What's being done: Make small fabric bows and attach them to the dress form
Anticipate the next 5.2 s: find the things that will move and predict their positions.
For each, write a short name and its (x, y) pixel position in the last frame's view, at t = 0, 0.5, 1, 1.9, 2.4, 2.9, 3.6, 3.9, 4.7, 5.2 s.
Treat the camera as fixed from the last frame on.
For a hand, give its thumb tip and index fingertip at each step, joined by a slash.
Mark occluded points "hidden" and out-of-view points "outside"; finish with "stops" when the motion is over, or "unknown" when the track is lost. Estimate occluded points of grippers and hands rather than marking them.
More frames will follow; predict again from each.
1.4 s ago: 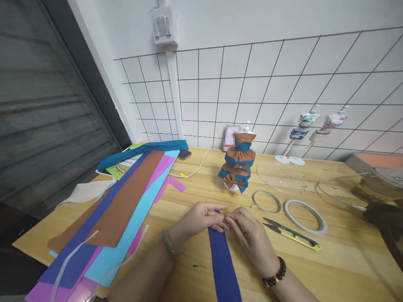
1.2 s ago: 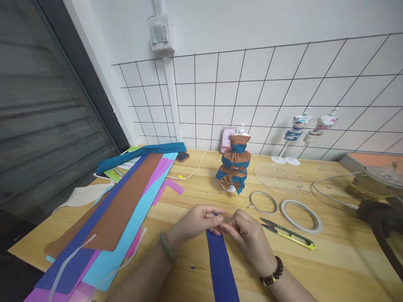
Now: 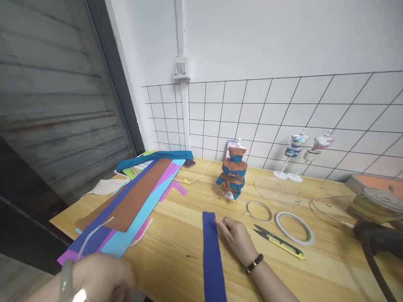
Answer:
short dark blue fabric strip: (213, 255) (213, 253) (213, 252) (213, 242) (216, 212) (222, 209) (224, 208) (224, 208) (222, 204) (222, 201)
right hand: (217, 221)/(225, 237) (217, 221)/(218, 231) (221, 217)/(217, 218) (212, 224)/(213, 218) (222, 218)/(226, 226) (238, 214)/(239, 218) (247, 210)/(242, 208) (249, 211)/(244, 210) (247, 219)/(243, 209) (249, 211)/(247, 211)

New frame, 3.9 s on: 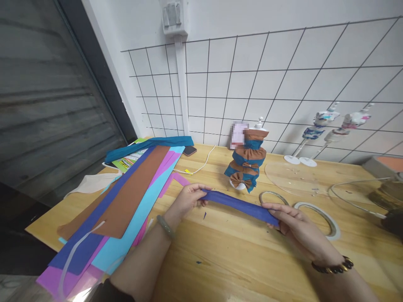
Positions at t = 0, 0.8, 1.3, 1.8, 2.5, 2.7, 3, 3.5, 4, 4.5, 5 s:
short dark blue fabric strip: (239, 206) (237, 201) (236, 198) (240, 198) (240, 197) (240, 197) (241, 197) (240, 200) (238, 201) (239, 200) (260, 161)
left hand: (209, 193)/(211, 189) (203, 193)/(206, 188) (209, 197)/(209, 188) (210, 193)/(209, 194) (210, 191)/(206, 191) (210, 190)/(205, 191) (210, 189)/(203, 191) (210, 193)/(209, 192) (206, 192)/(207, 192) (210, 192)/(209, 195) (226, 162)/(227, 159)
right hand: (272, 210)/(262, 206) (270, 220)/(262, 205) (270, 209)/(266, 208) (273, 206)/(273, 211) (271, 205)/(274, 211) (271, 205)/(275, 211) (270, 204)/(273, 210) (272, 210)/(269, 205) (276, 212)/(271, 210) (270, 209)/(271, 212) (302, 166)/(299, 166)

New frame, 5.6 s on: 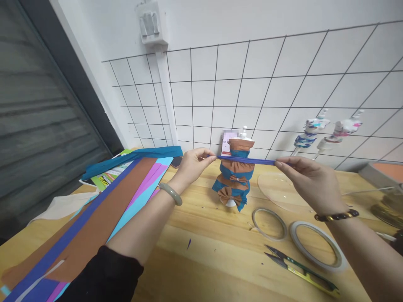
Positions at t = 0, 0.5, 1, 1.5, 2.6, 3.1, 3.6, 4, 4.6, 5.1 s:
short dark blue fabric strip: (246, 160) (246, 162) (249, 172) (228, 249) (229, 257) (231, 261) (228, 262) (224, 263) (222, 254) (228, 261)
left hand: (215, 157)/(216, 158) (215, 160)/(215, 160) (213, 168)/(212, 169) (191, 242)/(194, 234) (216, 266)/(217, 281) (218, 270)/(224, 270) (216, 265)/(224, 260) (217, 262)/(220, 256) (211, 256)/(213, 254) (212, 277)/(209, 291)
right hand: (277, 165)/(278, 164) (277, 167)/(277, 166) (290, 180)/(287, 178) (274, 265)/(261, 254) (235, 267)/(229, 251) (230, 272)/(225, 247) (232, 269)/(231, 267) (233, 267)/(233, 275) (234, 257)/(233, 258) (248, 249)/(246, 243)

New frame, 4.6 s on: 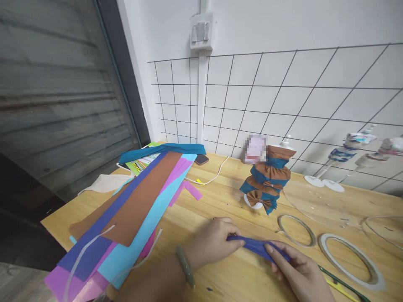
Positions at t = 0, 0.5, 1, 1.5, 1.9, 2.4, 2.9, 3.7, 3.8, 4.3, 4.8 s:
short dark blue fabric strip: (253, 245) (261, 251) (252, 241) (254, 250) (252, 250) (250, 250) (258, 257) (262, 241) (261, 239) (261, 232) (258, 233)
dress form with brown and teal dress: (268, 179) (268, 179) (268, 179) (266, 178) (254, 173) (246, 173) stops
left hand: (245, 243)/(244, 243) (252, 258)/(245, 271) (240, 243)/(238, 245) (239, 252)/(239, 253) (239, 252)/(239, 253) (238, 250)/(240, 252) (244, 256)/(244, 258) (235, 221)/(231, 219) (235, 219)/(231, 219) (234, 214)/(229, 222) (236, 216)/(229, 216)
right hand: (266, 249)/(262, 251) (279, 245)/(275, 240) (267, 232)/(261, 227) (247, 207)/(243, 199) (241, 202)/(235, 193) (233, 202)/(229, 199) (255, 230)/(245, 221) (286, 249)/(291, 265) (290, 246)/(298, 268) (295, 241)/(293, 255) (288, 243)/(283, 250)

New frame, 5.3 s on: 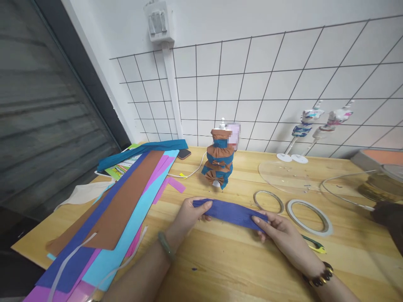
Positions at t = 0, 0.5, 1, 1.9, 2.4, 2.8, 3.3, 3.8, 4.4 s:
short dark blue fabric strip: (231, 213) (232, 213) (230, 214) (244, 223) (231, 227) (229, 231) (232, 231) (234, 233) (234, 237)
left hand: (213, 202)/(213, 202) (210, 201)/(210, 199) (189, 188)/(187, 180) (256, 260)/(247, 215) (231, 233)/(232, 219) (230, 243)/(233, 223) (229, 235)/(233, 223) (230, 239)/(234, 228) (230, 243)/(236, 227)
right hand: (253, 218)/(256, 229) (252, 219)/(257, 231) (252, 224)/(251, 225) (257, 227)/(255, 233) (257, 228)/(253, 230) (256, 224)/(258, 232) (254, 220)/(260, 233) (256, 222)/(255, 225) (248, 227)/(245, 226)

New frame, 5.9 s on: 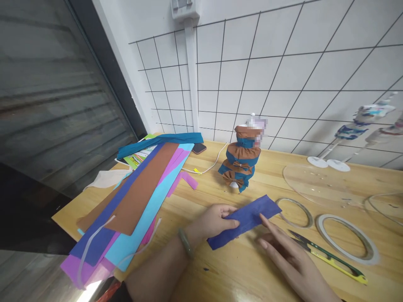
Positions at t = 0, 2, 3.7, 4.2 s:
short dark blue fabric strip: (245, 220) (159, 192) hidden hidden
large teal fabric piece: (160, 139) (159, 138) hidden (242, 217)
left hand: (245, 225)/(247, 216) (163, 143)/(161, 139) unknown
right hand: (264, 246)/(259, 217) (261, 229)/(252, 225) (283, 277)/(255, 222) (291, 244)/(284, 248)

